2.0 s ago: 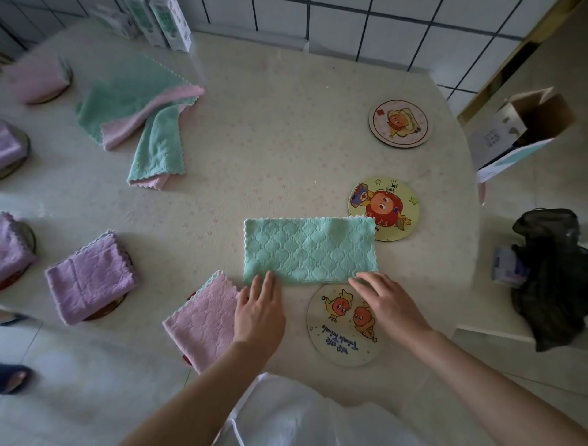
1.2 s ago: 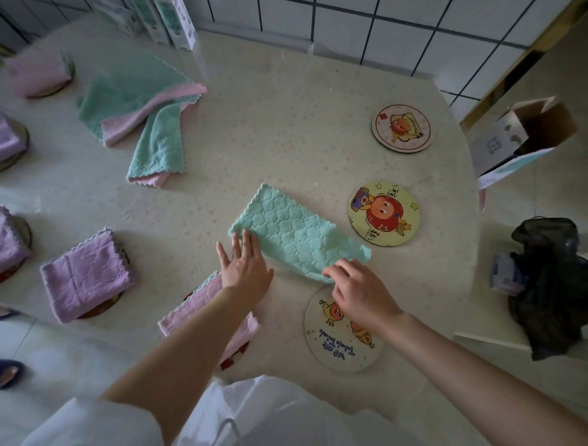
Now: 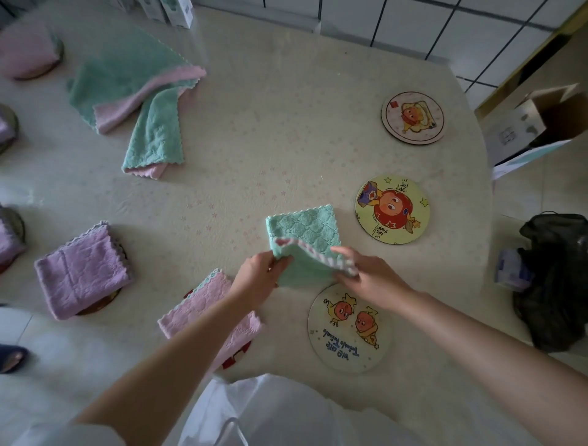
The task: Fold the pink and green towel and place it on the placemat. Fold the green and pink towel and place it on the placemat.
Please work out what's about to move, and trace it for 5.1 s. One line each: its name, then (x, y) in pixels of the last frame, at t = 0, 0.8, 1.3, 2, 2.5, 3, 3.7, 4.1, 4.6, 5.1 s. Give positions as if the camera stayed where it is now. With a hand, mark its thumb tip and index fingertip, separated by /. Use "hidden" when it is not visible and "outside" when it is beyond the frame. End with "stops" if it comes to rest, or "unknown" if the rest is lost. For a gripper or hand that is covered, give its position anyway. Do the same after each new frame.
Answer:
green and pink towel: (305, 246) (304, 241) (304, 241) (311, 243) (342, 319) (347, 327) stops
left hand: (288, 259)/(283, 269) (284, 251)/(271, 248) (284, 264)/(283, 258) (294, 256)/(285, 251) (324, 350)/(317, 336) (312, 329)/(308, 329) (244, 262)/(246, 255) (157, 194)/(155, 185) (157, 166)/(146, 154) (137, 140)/(140, 153)
right hand: (336, 271)/(331, 254) (332, 235)/(341, 246) (327, 257)/(350, 240) (343, 252)/(348, 245) (378, 335)/(382, 321) (391, 342)/(394, 332) (351, 260)/(350, 251) (229, 188)/(235, 184) (180, 157)/(177, 140) (173, 154)/(164, 132)

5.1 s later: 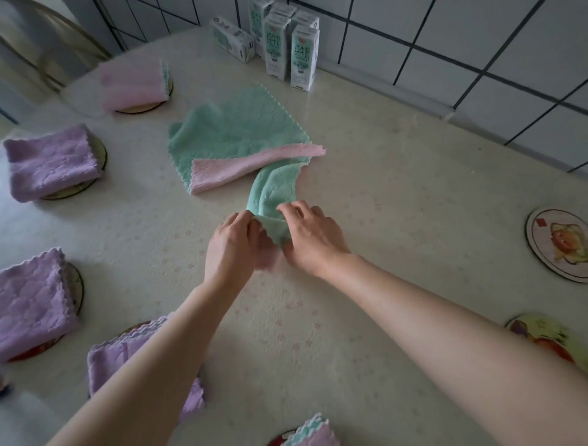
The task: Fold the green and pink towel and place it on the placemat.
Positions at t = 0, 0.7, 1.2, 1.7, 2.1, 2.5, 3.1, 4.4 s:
green and pink towel: (274, 202) (400, 311) (532, 322) (571, 358) (480, 408) (479, 389) (441, 345) (439, 343)
left hand: (251, 221)/(251, 236) (388, 320)/(373, 311) (424, 351)/(430, 338) (462, 417)/(483, 401) outside (390, 422)/(392, 432) (360, 324)/(355, 318) (380, 353)/(340, 336)
right hand: (285, 242)/(280, 212) (506, 313)/(488, 297) outside outside outside outside (512, 307)/(526, 323) (514, 317)/(514, 294)

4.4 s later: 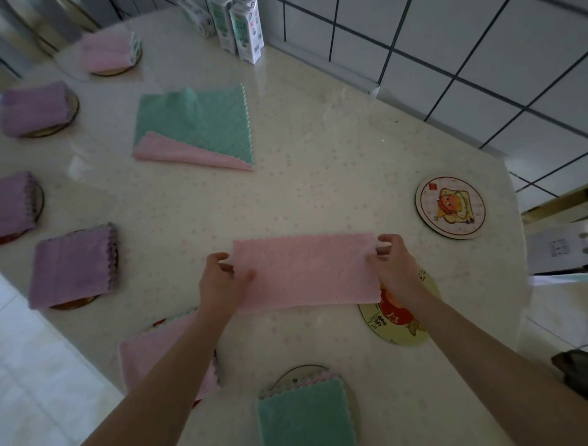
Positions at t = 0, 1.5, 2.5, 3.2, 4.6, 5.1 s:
green and pink towel: (308, 270) (304, 270) (298, 335) (289, 299) (288, 295) (356, 284)
left hand: (253, 269)/(227, 256) (253, 334)/(240, 308) (269, 377)/(289, 357) (263, 294)/(251, 313) (269, 273)/(260, 280) (353, 264)/(351, 257)
right hand: (369, 253)/(378, 237) (372, 321)/(354, 308) (351, 352)/(315, 335) (313, 287)/(331, 299) (315, 310)/(330, 308) (383, 318)/(382, 299)

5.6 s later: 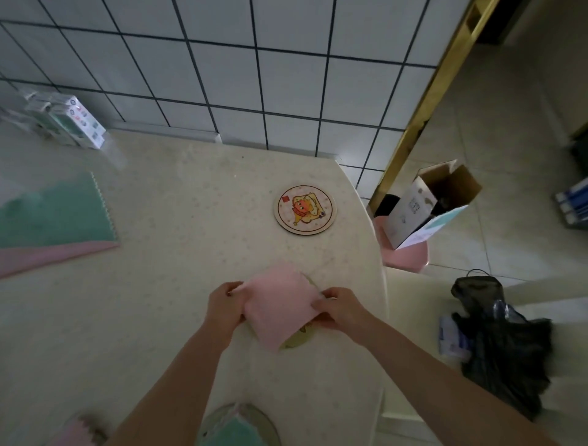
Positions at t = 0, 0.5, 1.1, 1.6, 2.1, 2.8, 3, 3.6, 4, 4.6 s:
green and pink towel: (53, 225) (53, 225) (53, 225) (53, 225) (49, 229) (69, 237) (102, 263) (168, 367) (161, 354) (171, 338)
left hand: (251, 289)/(249, 286) (250, 302)/(244, 303) (176, 270)/(175, 262) (39, 264)/(44, 246) (37, 261)/(46, 250) outside/(0, 291) (34, 338)/(51, 327) outside outside/(91, 443) (76, 367)/(67, 384)
right hand: (313, 306)/(314, 302) (321, 311)/(325, 309) (267, 256)/(257, 246) (113, 231)/(107, 225) (90, 244)/(88, 243) (142, 235)/(124, 234) (167, 262)/(163, 263) (246, 386)/(249, 385) (250, 344)/(238, 350) (203, 272)/(197, 273)

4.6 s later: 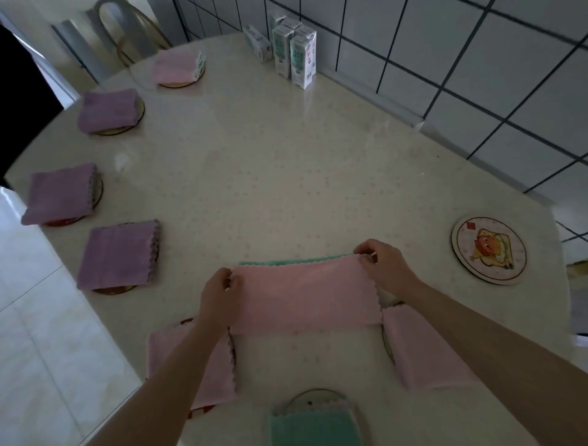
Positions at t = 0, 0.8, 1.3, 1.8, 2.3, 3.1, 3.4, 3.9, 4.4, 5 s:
green and pink towel: (305, 295) (304, 293) (302, 290) (302, 292) (313, 304) (311, 367) (312, 366) (308, 326) (299, 321) (298, 321)
left hand: (238, 276)/(231, 287) (232, 276)/(227, 272) (292, 354)/(296, 318) (280, 365)/(272, 327) (292, 363)/(289, 327) (290, 407)/(305, 384) (285, 410)/(292, 388) (279, 342)/(269, 364) (271, 321)/(264, 345) (281, 351)/(263, 326)
right hand: (363, 256)/(356, 253) (365, 252)/(364, 251) (353, 335)/(333, 316) (368, 335)/(353, 317) (361, 393)/(349, 377) (354, 382)/(329, 365) (362, 384)/(339, 367) (337, 346)/(345, 355) (328, 315)/(343, 331) (317, 332)/(338, 324)

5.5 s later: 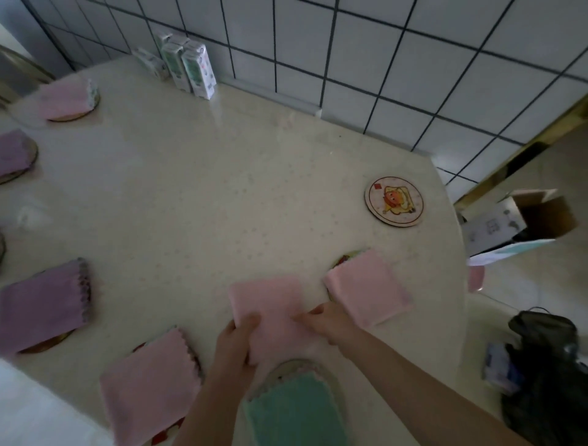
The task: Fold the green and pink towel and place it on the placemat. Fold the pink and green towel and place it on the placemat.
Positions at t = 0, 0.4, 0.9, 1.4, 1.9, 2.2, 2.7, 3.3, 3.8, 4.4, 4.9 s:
green and pink towel: (367, 288) (367, 288) (367, 288) (367, 288) (367, 288) (367, 288) (367, 288) (363, 289) (363, 283) (368, 288) (359, 271)
green and pink towel: (270, 315) (317, 273) (405, 199) (394, 196) (394, 198) (391, 202) (396, 197) (402, 198) stops
left hand: (260, 321)/(264, 317) (325, 276)/(311, 269) (390, 201)/(382, 192) (378, 191)/(375, 198) (380, 207)/(377, 206) (393, 217)/(390, 218) (371, 223)/(367, 221) (346, 304)/(336, 302) (359, 313)/(350, 313) (373, 318)/(367, 324) (364, 303)/(355, 294)
right hand: (292, 311)/(306, 323) (348, 264)/(348, 277) (440, 195)/(435, 190) (426, 197)/(424, 202) (416, 191)/(425, 191) (411, 182)/(407, 181) (419, 186)/(413, 182) (396, 267)/(393, 262) (385, 266)/(380, 263) (392, 268)/(394, 266) (383, 252)/(383, 256)

